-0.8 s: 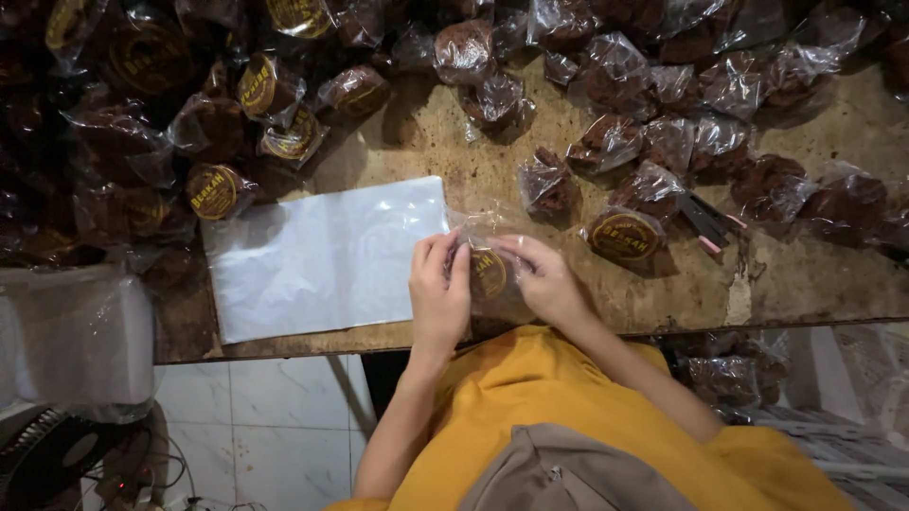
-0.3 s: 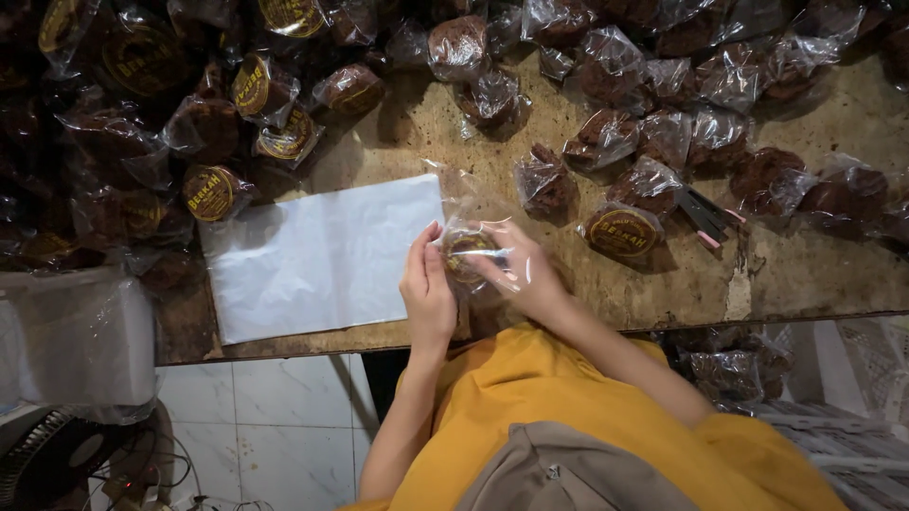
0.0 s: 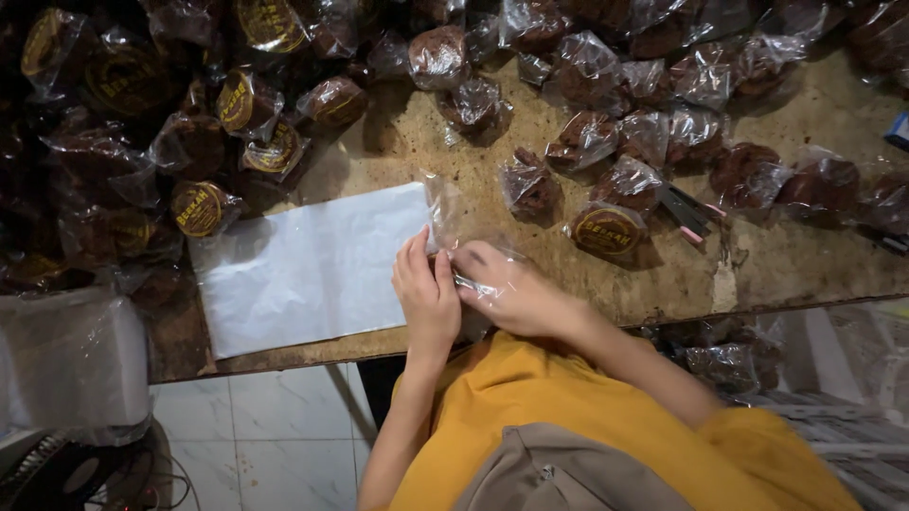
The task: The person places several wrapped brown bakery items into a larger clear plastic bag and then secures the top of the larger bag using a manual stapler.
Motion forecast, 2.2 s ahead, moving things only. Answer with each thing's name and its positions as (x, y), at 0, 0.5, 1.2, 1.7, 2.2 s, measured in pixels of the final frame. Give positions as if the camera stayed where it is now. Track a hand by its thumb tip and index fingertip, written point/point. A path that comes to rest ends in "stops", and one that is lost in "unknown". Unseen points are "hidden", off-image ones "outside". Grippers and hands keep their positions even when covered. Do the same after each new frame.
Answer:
wrapped brown cake with gold label: (606, 231) (601, 222) (595, 217) (526, 266) (502, 248)
left hand: (440, 255)/(428, 230) (534, 331)/(480, 250) (506, 286)/(507, 245) (506, 279)/(509, 238) (491, 255)/(443, 193)
right hand: (464, 292)/(452, 251) (585, 242)/(610, 206) (583, 250)/(581, 208) (538, 278)/(522, 243) (503, 263)/(519, 216)

